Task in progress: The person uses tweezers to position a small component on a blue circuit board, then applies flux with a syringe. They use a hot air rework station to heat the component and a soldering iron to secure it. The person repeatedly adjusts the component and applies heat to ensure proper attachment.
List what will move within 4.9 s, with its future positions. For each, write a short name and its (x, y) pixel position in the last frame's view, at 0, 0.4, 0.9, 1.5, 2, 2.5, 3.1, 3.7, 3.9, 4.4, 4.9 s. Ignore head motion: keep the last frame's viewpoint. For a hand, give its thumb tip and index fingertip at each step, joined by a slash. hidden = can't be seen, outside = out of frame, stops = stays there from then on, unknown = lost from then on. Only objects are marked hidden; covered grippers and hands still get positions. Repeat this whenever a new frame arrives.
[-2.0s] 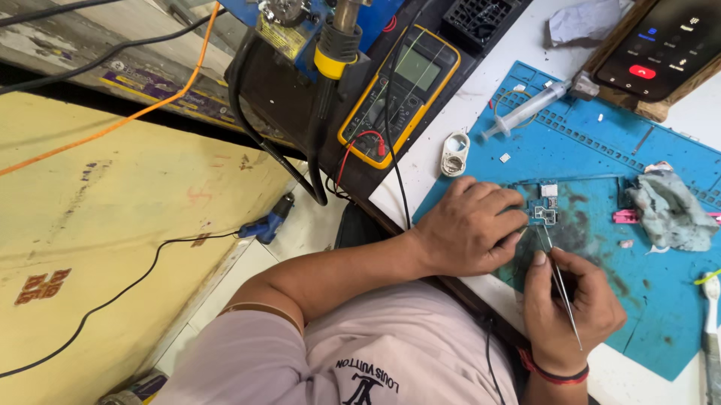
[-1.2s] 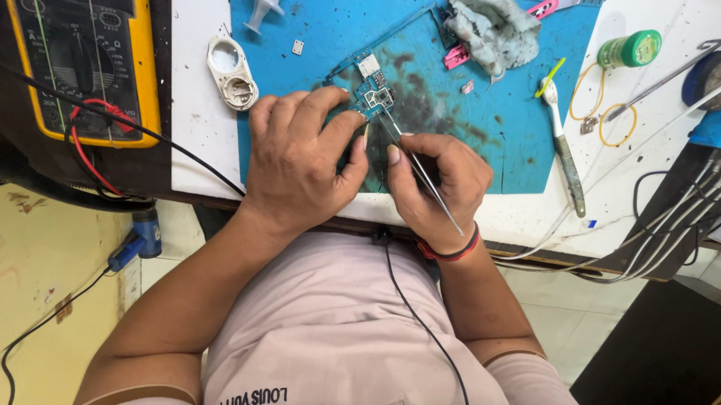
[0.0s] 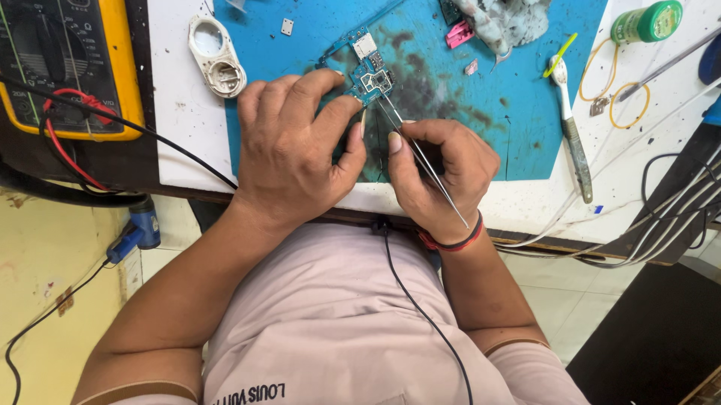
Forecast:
metal tweezers: (424, 161) (421, 161) (435, 150) (432, 157) (436, 158) (435, 157) (439, 155) (427, 158) stops
right hand: (398, 134)/(410, 129) (398, 134)/(411, 130) (408, 130)/(422, 114) (404, 132)/(407, 118) (408, 131)/(412, 121) (409, 132)/(411, 120) (412, 132)/(414, 120) (402, 137)/(402, 125) stops

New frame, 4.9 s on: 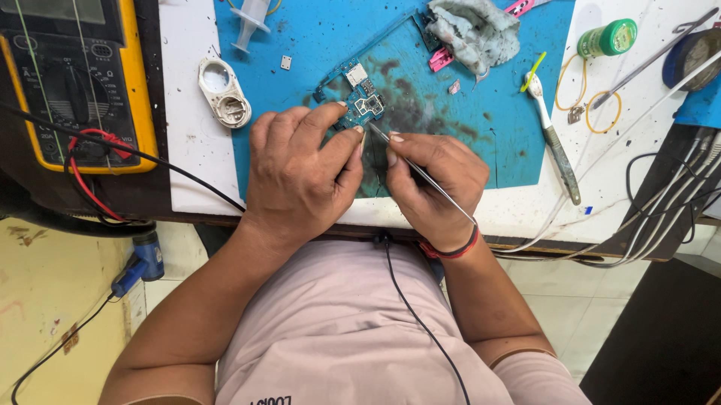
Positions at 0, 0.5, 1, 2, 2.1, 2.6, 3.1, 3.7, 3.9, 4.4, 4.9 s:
metal tweezers: (422, 172) (420, 174) (425, 171) (420, 175) (416, 173) (415, 173) (413, 173) (405, 179) (406, 179) (408, 181) (411, 176)
right hand: (395, 154)/(396, 144) (394, 154)/(396, 145) (396, 151)/(398, 142) (393, 154)/(393, 142) (389, 157)/(388, 142) (388, 155)/(388, 140) (387, 153)/(388, 141) (383, 160)/(380, 146) (383, 161)/(381, 147) (386, 161)/(384, 147) (389, 155)/(389, 142)

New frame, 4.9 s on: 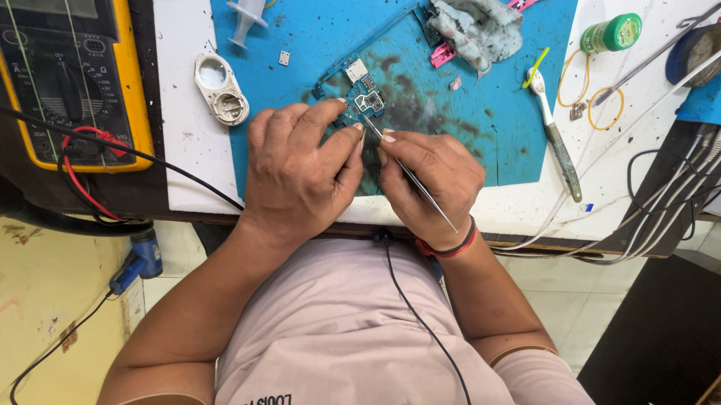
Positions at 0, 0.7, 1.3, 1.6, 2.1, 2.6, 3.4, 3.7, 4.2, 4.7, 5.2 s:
metal tweezers: (411, 174) (411, 171) (421, 171) (409, 152) (444, 147) (426, 156) (421, 175) (414, 179) (407, 181) stops
blue circuit board: (362, 91) (362, 91) (362, 91) (359, 97) stops
left hand: (358, 147)/(356, 128) (358, 148)/(356, 129) (358, 149)/(355, 130) (355, 147)/(333, 84) (362, 157)/(342, 93) (363, 150)/(343, 108) (360, 152)/(352, 130) stops
right hand: (388, 152)/(388, 139) (384, 151)/(388, 137) (393, 147)/(401, 136) (386, 146)/(389, 121) (423, 138)/(434, 100) (408, 138)/(421, 117) (395, 148)/(406, 148) (390, 153)/(400, 151) (387, 158)/(392, 150) stops

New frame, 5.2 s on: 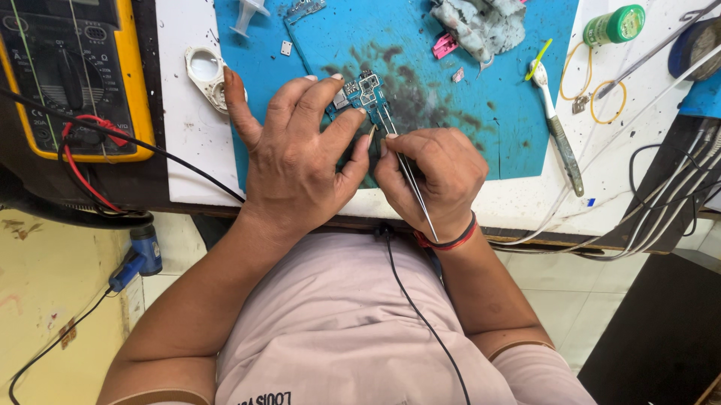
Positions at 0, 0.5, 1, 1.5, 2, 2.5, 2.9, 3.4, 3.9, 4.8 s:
metal tweezers: (408, 172) (417, 169) (414, 170) (415, 170) (414, 170) (415, 170) (442, 145) stops
left hand: (362, 142)/(354, 121) (362, 144)/(360, 125) (362, 143)/(359, 126) (362, 143)/(359, 126) (362, 144)/(360, 127) (361, 145)/(360, 127) (365, 150)/(366, 131) stops
right hand: (389, 150)/(393, 142) (397, 147)/(404, 141) (396, 148)/(401, 142) (397, 148)/(400, 141) (396, 148)/(400, 141) (395, 148)/(398, 139) (415, 128)/(428, 111) (417, 125)/(427, 120) stops

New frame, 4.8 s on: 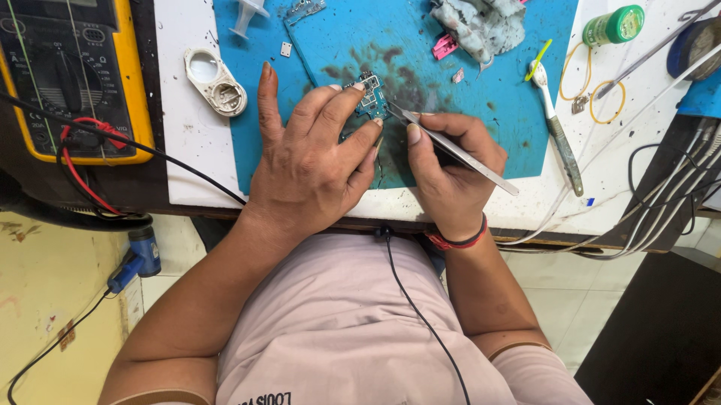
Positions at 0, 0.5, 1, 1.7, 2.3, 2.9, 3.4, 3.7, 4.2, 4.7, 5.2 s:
metal tweezers: (452, 146) (453, 148) (451, 146) (477, 144) (460, 147) (455, 149) (455, 150) (456, 151) (473, 154) (448, 149) (447, 158)
blue circuit board: (366, 96) (367, 96) (366, 95) (371, 101) (372, 97) (374, 97) (373, 96) (373, 96) (374, 95) (381, 93) (384, 93)
left hand: (369, 150)/(371, 131) (370, 151)/(371, 132) (370, 151)/(371, 132) (374, 146)/(358, 86) (366, 157)/(364, 124) (365, 154)/(361, 127) (365, 156)/(362, 128) (364, 155)/(362, 128) (364, 155)/(360, 126) (364, 150)/(360, 113) (360, 146)/(352, 126)
right hand: (416, 128)/(428, 120) (417, 128)/(429, 121) (417, 127)/(429, 119) (448, 128)/(464, 117) (419, 132)/(432, 132) (414, 134)/(427, 134) (412, 135)/(426, 136) (414, 134)/(428, 136) (421, 133)/(432, 132) (410, 136)/(428, 117) (411, 143)/(416, 139)

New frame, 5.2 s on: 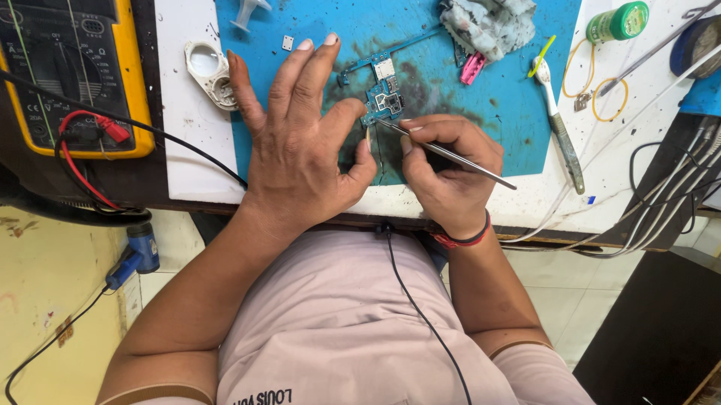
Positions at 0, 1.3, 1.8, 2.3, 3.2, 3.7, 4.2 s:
metal tweezers: (447, 154) (453, 151) (456, 138) (457, 138) outside hidden hidden
right hand: (411, 139)/(416, 135) (412, 135)/(424, 126) (413, 128)/(425, 124) (412, 129)/(425, 126) outside unknown

